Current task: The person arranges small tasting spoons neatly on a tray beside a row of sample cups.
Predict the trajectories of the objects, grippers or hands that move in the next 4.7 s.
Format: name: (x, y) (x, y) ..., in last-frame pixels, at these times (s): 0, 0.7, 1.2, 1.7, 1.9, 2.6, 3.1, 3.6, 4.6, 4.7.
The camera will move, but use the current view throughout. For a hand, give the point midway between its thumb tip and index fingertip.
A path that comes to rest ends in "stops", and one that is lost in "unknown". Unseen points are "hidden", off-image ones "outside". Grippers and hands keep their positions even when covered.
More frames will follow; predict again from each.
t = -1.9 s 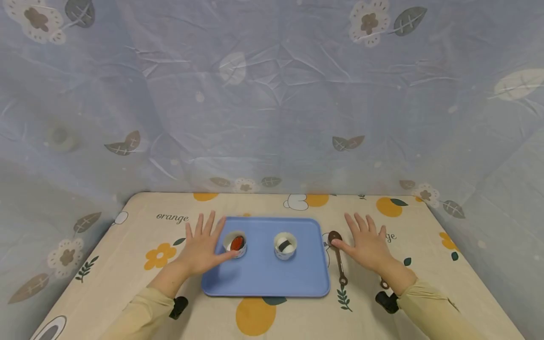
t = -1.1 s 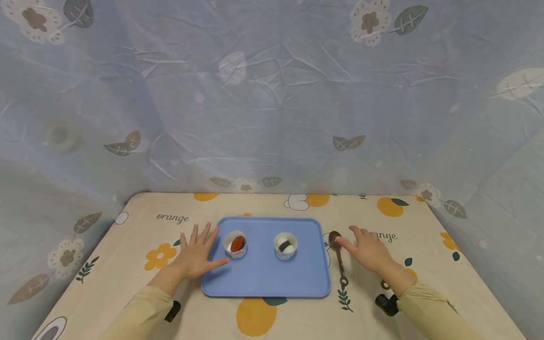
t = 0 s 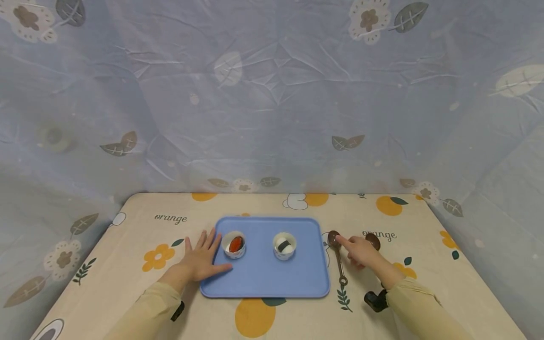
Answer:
brown spoon: (338, 256) (338, 256) (338, 256) (336, 255) (336, 254) (337, 250) (339, 247) (338, 244) (330, 239) (328, 238)
right hand: (330, 240) (328, 247) (326, 252) (323, 252) (324, 251) (325, 246) (326, 242) (325, 239) (317, 234) (315, 233)

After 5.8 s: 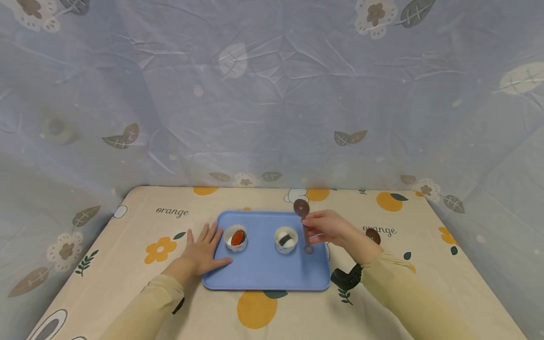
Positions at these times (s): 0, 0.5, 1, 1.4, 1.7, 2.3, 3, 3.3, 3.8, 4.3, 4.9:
brown spoon: (304, 225) (292, 226) (279, 231) (270, 240) (266, 242) (260, 247) (254, 252) stops
right hand: (293, 222) (281, 223) (268, 228) (261, 236) (257, 237) (251, 242) (247, 246) (247, 249) (247, 249) (246, 249) (249, 238)

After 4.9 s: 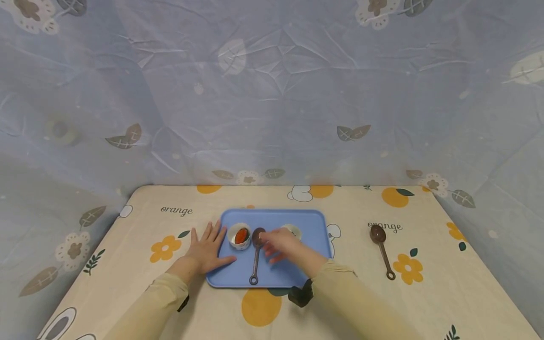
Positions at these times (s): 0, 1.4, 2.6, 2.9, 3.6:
right hand: (253, 236) (301, 225) (362, 228) (370, 231) (374, 239)

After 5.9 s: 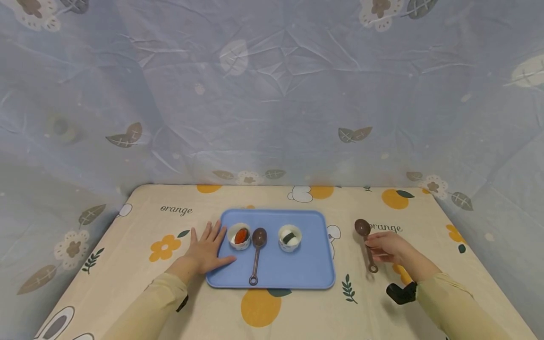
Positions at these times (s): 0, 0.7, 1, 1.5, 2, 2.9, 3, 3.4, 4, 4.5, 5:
brown spoon: (367, 245) (363, 240) (364, 237) (358, 233) (353, 232) (337, 232) (335, 232) (329, 237) (319, 241) (316, 245) (314, 247)
right hand: (354, 240) (351, 236) (349, 233) (345, 229) (340, 226) (324, 226) (322, 227) (316, 232) (307, 236) (304, 239) (303, 242)

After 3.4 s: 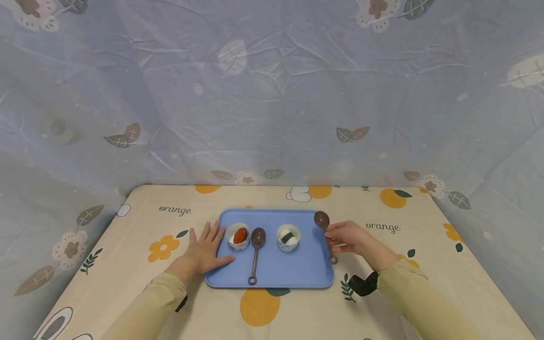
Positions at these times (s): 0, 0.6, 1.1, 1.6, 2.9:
brown spoon: (327, 236) (318, 240) (314, 244) (313, 246) hidden
right hand: (315, 231) (305, 236) (303, 239) (302, 242) unknown

